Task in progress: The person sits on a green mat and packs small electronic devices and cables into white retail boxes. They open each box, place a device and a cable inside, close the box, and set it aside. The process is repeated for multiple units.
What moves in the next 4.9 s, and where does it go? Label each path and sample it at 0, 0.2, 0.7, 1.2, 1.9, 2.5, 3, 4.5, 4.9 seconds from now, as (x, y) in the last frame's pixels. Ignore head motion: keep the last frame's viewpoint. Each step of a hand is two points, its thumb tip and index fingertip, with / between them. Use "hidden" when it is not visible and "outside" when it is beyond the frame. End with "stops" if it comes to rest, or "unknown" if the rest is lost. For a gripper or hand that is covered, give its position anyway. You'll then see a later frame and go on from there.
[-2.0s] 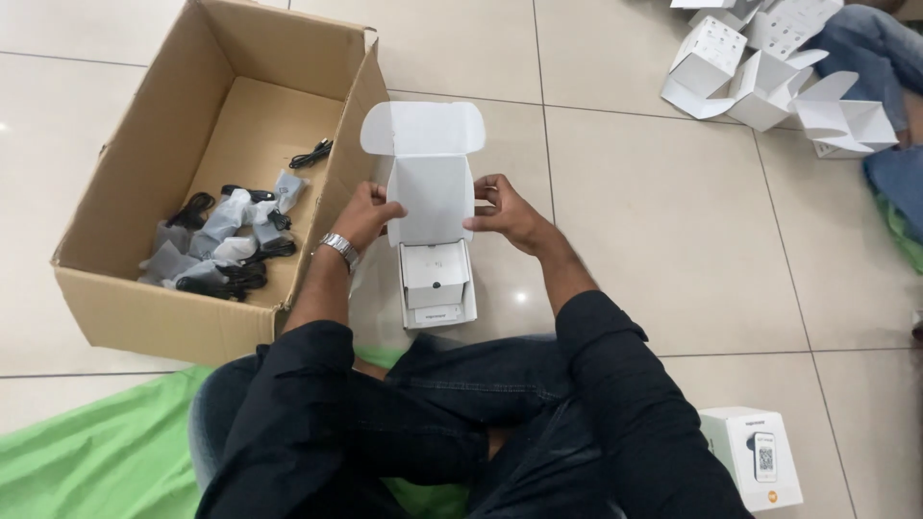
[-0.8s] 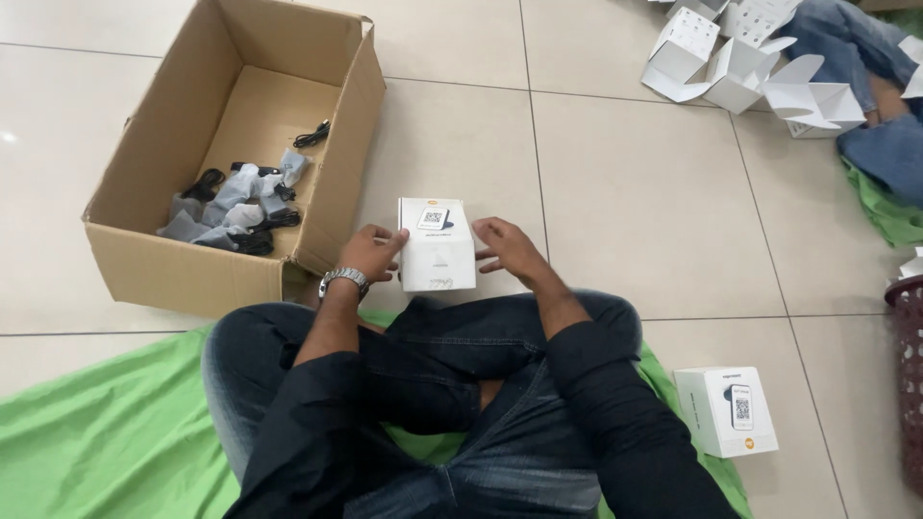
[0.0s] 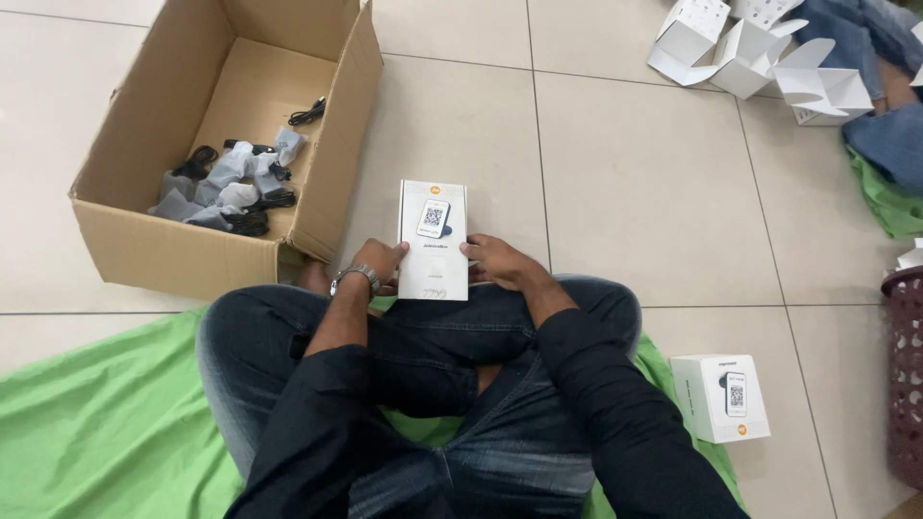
white retail box with QR code picture: (434, 241) (434, 240) (434, 238) (430, 241) (432, 225) (438, 219) (436, 222) (435, 221) (418, 204)
left hand: (407, 244)/(396, 261) (406, 242)/(402, 265) (406, 242)/(404, 260) (410, 261)/(398, 262) (414, 261)/(396, 246) (416, 222)/(396, 230) (416, 222)/(392, 236) (417, 211)/(392, 212) (412, 204)/(379, 206)
right hand: (459, 244)/(462, 243) (453, 251)/(461, 244) (455, 251)/(459, 238) (453, 262)/(457, 240) (458, 251)/(458, 230) (470, 218)/(472, 234) (471, 220)/(473, 239) (458, 212)/(468, 193) (452, 197)/(453, 198)

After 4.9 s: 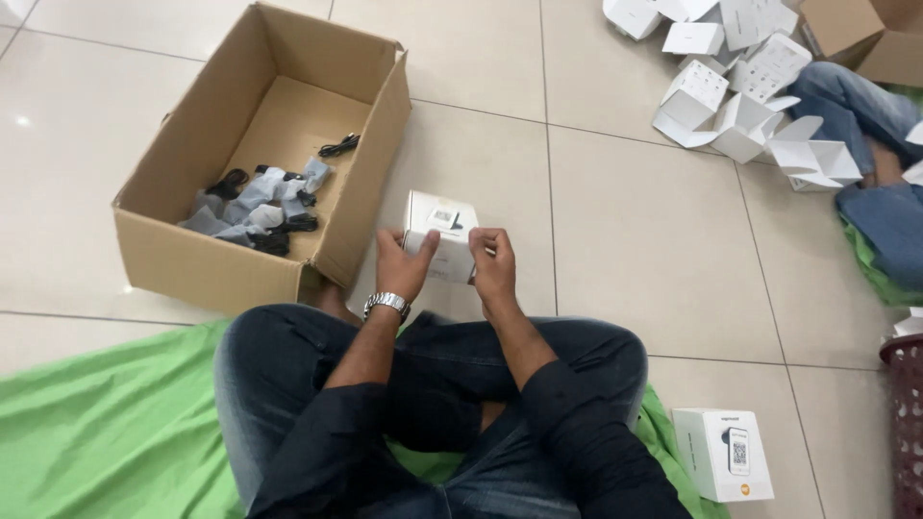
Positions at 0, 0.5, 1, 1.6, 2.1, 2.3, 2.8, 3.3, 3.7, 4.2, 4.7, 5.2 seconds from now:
white retail box with QR code picture: (440, 236) (49, 242) (41, 281) hidden hidden hidden (75, 288) (75, 288) (75, 288) (75, 288) (75, 288) hidden
white retail box with QR code picture: (724, 454) (724, 454) (724, 454) (724, 454) (711, 354) (562, 242) (418, 244) (423, 240) (453, 245) (459, 249) (438, 246) (458, 258)
left hand: (434, 236)/(402, 235) (0, 288)/outside (74, 301)/(6, 311) (555, 330)/(551, 321) (522, 308)/(515, 305) (489, 263)/(467, 254) (415, 238)/(365, 236) (410, 234)/(375, 242) (412, 240)/(404, 255) (420, 265)/(400, 256) (430, 256)/(423, 234) (433, 297)/(427, 278)
right hand: (472, 233)/(473, 234) (92, 264)/(126, 209) (132, 307)/(120, 284) (687, 365)/(739, 359) (668, 368)/(726, 328) (533, 274)/(561, 198) (468, 253)/(465, 265) (465, 249)/(458, 264) (495, 245)/(478, 252) (500, 236)/(492, 238) (446, 288)/(456, 230) (535, 202)/(533, 213)

